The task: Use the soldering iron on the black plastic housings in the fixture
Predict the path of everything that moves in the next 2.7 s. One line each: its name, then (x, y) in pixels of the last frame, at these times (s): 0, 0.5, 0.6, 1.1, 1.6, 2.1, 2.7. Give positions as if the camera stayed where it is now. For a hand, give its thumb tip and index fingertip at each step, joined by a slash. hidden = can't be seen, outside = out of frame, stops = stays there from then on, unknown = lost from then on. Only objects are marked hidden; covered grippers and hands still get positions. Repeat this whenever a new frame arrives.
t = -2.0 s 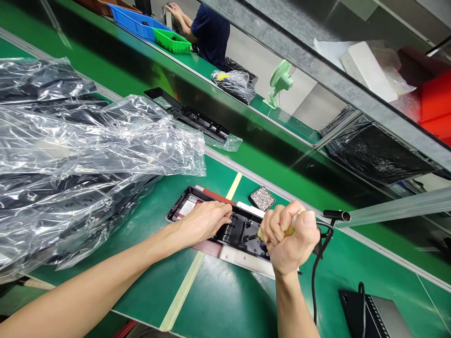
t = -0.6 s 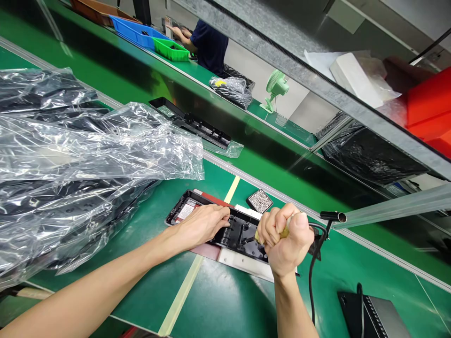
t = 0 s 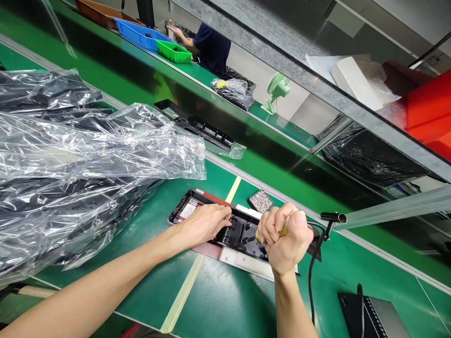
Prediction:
yellow-handled soldering iron: (275, 232) (274, 231) (274, 230) (273, 232) (276, 229) (285, 232) (286, 217)
right hand: (295, 207)/(280, 231) (294, 207)/(280, 231) (295, 207)/(280, 230) (293, 206)/(279, 231) (292, 208)/(281, 230) (310, 215)/(302, 237) (312, 196)/(298, 216)

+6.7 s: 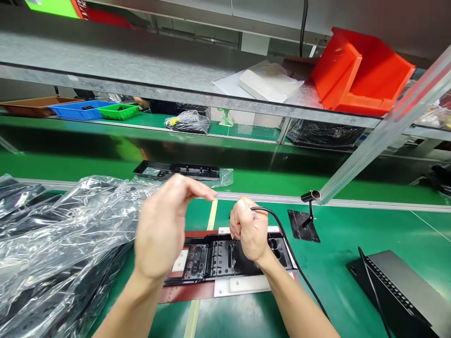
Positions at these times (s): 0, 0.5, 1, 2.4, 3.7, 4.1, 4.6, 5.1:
left hand: (180, 179)/(205, 196) (241, 194)/(258, 201) (244, 191)/(262, 203) (253, 204)/(261, 205) (251, 203)/(258, 205) (250, 205)/(260, 205) (252, 205)/(259, 205) (250, 201)/(258, 203)
right hand: (237, 201)/(239, 225) (235, 202)/(235, 221) (243, 200)/(239, 225) (233, 202)/(238, 223) (229, 202)/(236, 218) (227, 203)/(238, 218) (226, 203)/(240, 221) (231, 200)/(240, 219)

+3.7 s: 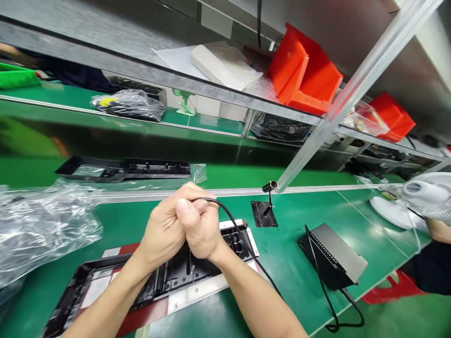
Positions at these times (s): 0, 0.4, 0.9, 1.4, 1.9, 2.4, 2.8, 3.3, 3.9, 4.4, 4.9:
right hand: (176, 204)/(189, 221) (174, 205)/(192, 220) (172, 206)/(193, 223) (180, 201)/(195, 221) (185, 200)/(196, 220) (185, 200)/(196, 222) (184, 201)/(195, 221) (184, 200)/(196, 222) stops

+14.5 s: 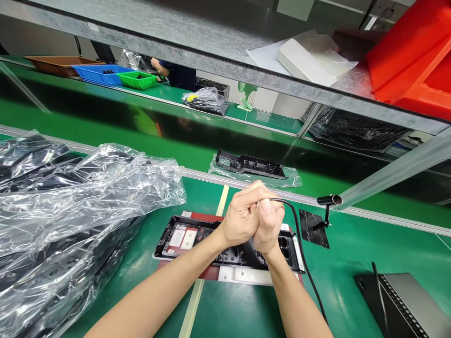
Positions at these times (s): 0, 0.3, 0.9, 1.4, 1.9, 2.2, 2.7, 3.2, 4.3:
left hand: (275, 203)/(283, 207) (278, 206)/(284, 204) (274, 204)/(282, 208) (246, 189)/(268, 169) (221, 222)/(219, 233) (218, 236)/(219, 243) stops
right hand: (258, 200)/(259, 221) (258, 200)/(256, 218) (267, 200)/(254, 216) (261, 194)/(256, 217) stops

